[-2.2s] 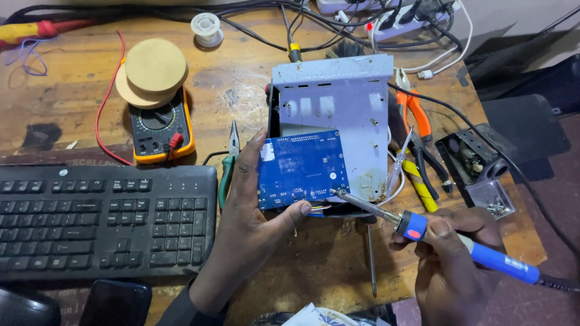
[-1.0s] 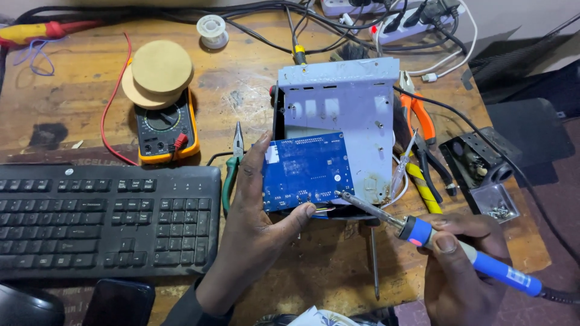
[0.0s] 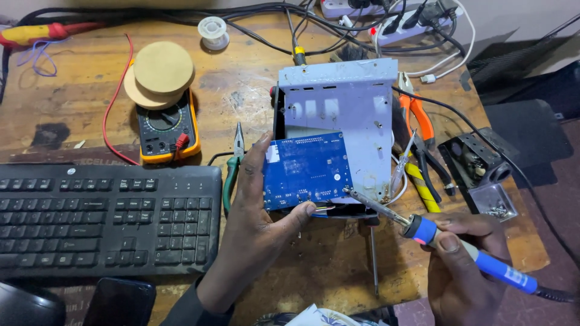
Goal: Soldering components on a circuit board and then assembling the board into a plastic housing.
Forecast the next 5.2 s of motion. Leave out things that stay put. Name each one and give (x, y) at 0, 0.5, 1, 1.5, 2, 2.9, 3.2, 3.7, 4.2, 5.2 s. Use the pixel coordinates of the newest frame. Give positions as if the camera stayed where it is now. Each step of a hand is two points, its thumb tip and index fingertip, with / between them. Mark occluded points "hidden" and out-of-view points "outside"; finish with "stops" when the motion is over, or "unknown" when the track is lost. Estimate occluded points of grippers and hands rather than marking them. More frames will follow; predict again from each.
blue-handled soldering iron: (442, 239) (440, 242) (440, 246) (421, 258) (425, 257) (402, 269) (395, 272) (389, 274) (383, 274) (411, 261)
right hand: (449, 233)/(452, 226) (446, 238)/(449, 229) (440, 245)/(448, 232) (411, 262)/(423, 256) (414, 266)/(429, 255) (391, 278)/(404, 271) (388, 279)/(394, 269) (377, 281)/(385, 275) (365, 282)/(375, 278) (400, 272)/(418, 264)

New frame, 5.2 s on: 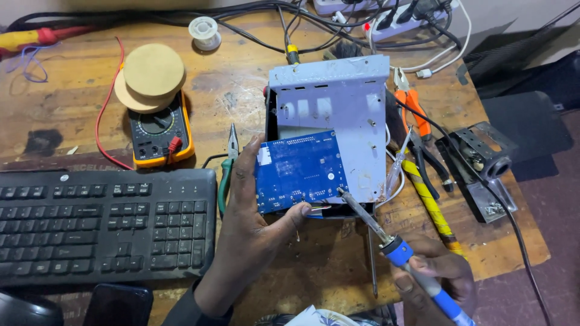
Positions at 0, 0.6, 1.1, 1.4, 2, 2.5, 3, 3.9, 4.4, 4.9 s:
blue circuit board: (301, 171) (300, 171) (301, 171) (301, 171) (301, 171) (302, 173) (302, 173) (301, 173) (301, 172) (324, 197)
blue-handled soldering iron: (408, 261) (417, 257) (435, 248) (426, 252) (423, 257) (422, 256) (428, 249) (471, 249) (540, 235) (461, 200)
left hand: (305, 205)/(260, 138) (304, 205)/(260, 138) (305, 206)/(261, 137) (305, 206)/(261, 139) (305, 206)/(261, 139) (305, 206)/(260, 139) (306, 206)/(262, 139) (305, 206)/(262, 139) (269, 188)/(263, 159) (268, 206)/(276, 212)
right hand: (397, 271)/(415, 263) (421, 264)/(428, 256) (440, 261)/(450, 245) (426, 261)/(434, 247) (413, 265)/(431, 252) (421, 268)/(432, 257) (427, 261)/(437, 245) (465, 262)/(481, 241) (551, 243)/(553, 231) (486, 223)/(476, 198)

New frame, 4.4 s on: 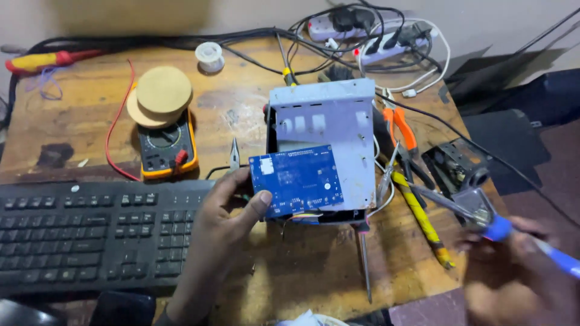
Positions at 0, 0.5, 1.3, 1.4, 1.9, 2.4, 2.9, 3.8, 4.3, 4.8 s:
blue circuit board: (296, 181) (316, 200) (302, 208) (302, 207) (308, 189) (307, 187) (303, 187) (296, 178) (289, 143) (287, 154)
blue-handled soldering iron: (509, 235) (435, 203) (438, 252) (434, 251) (412, 249) (375, 245) (406, 228) (456, 230) (403, 217) (394, 224)
left hand: (267, 195)/(262, 170) (267, 209)/(274, 213) (286, 245)/(283, 188) (285, 242)/(272, 178) (299, 226)/(271, 163) (300, 225)/(259, 159) (297, 227)/(261, 161) (230, 178)/(267, 169) (247, 164)/(294, 153) (270, 177)/(297, 172)
right hand: (518, 242)/(520, 232) (457, 222)/(449, 201) (462, 242)/(456, 249) (458, 240)/(440, 240) (440, 241)/(414, 238) (387, 246)/(373, 232) (428, 234)/(413, 214) (484, 234)/(468, 218) (422, 224)/(405, 206) (406, 228)/(396, 214)

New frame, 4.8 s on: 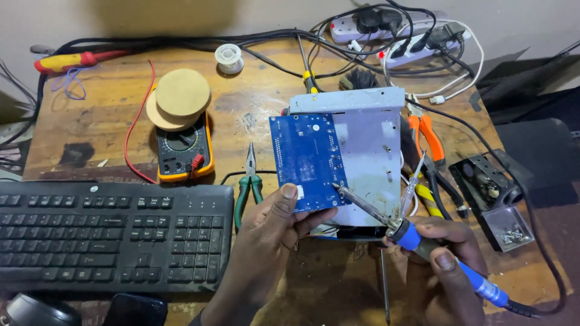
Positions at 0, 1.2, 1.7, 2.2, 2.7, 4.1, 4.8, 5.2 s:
blue circuit board: (308, 162) (312, 165) (312, 166) (312, 166) (316, 164) (319, 168) (316, 165) (322, 168)
blue-handled soldering iron: (422, 245) (418, 253) (418, 247) (413, 247) (412, 256) (422, 254) (420, 249) (423, 257)
left hand: (290, 187)/(317, 181) (305, 191)/(322, 212) (304, 192)/(328, 202) (307, 192)/(305, 221) (305, 189)/(331, 195) (316, 198)/(335, 190) stops
right hand: (437, 250)/(425, 232) (429, 256)/(419, 236) (433, 252)/(420, 231) (430, 246)/(414, 231) (425, 258)/(417, 247) (437, 256)/(425, 238) (439, 250)/(421, 231) (442, 258)/(423, 241)

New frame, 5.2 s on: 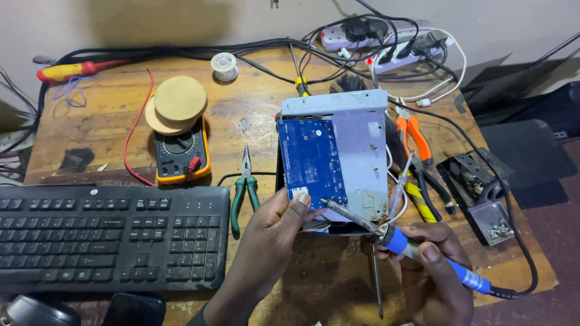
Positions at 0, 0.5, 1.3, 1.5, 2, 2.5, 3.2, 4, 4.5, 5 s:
blue-handled soldering iron: (409, 247) (402, 246) (403, 244) (401, 243) (399, 246) stops
left hand: (306, 193)/(326, 185) (307, 194)/(329, 190) (308, 196)/(328, 195) (308, 196)/(326, 199) (306, 194)/(325, 191) (305, 192)/(323, 200) (304, 191)/(324, 199) (305, 193)/(323, 195) (304, 192)/(323, 198) (305, 193)/(322, 188)
right hand: (426, 246)/(408, 232) (420, 244)/(403, 236) (423, 246)/(408, 234) (420, 244)/(405, 232) (417, 250)/(403, 236) (414, 252)/(404, 240) (412, 257)/(402, 243) (412, 254)/(404, 241) stops

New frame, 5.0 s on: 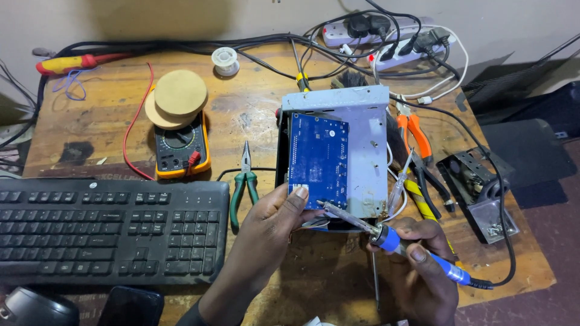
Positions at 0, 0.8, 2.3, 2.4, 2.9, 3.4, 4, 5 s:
blue-handled soldering iron: (398, 244) (399, 246) (405, 252) (406, 251) (406, 250) (411, 251) (413, 250) (544, 243)
left hand: (306, 189)/(323, 184) (305, 187)/(324, 179) (316, 212)/(336, 199) (318, 208)/(335, 196) (319, 209)/(338, 198) (313, 211)/(338, 202) (313, 211)/(331, 209) (304, 202)/(312, 183)
right hand: (414, 249)/(403, 236) (417, 250)/(406, 239) (421, 256)/(409, 241) (425, 258)/(409, 240) (425, 253)/(410, 236) (425, 253)/(413, 240) (428, 253)/(414, 238) (577, 249)/(559, 243)

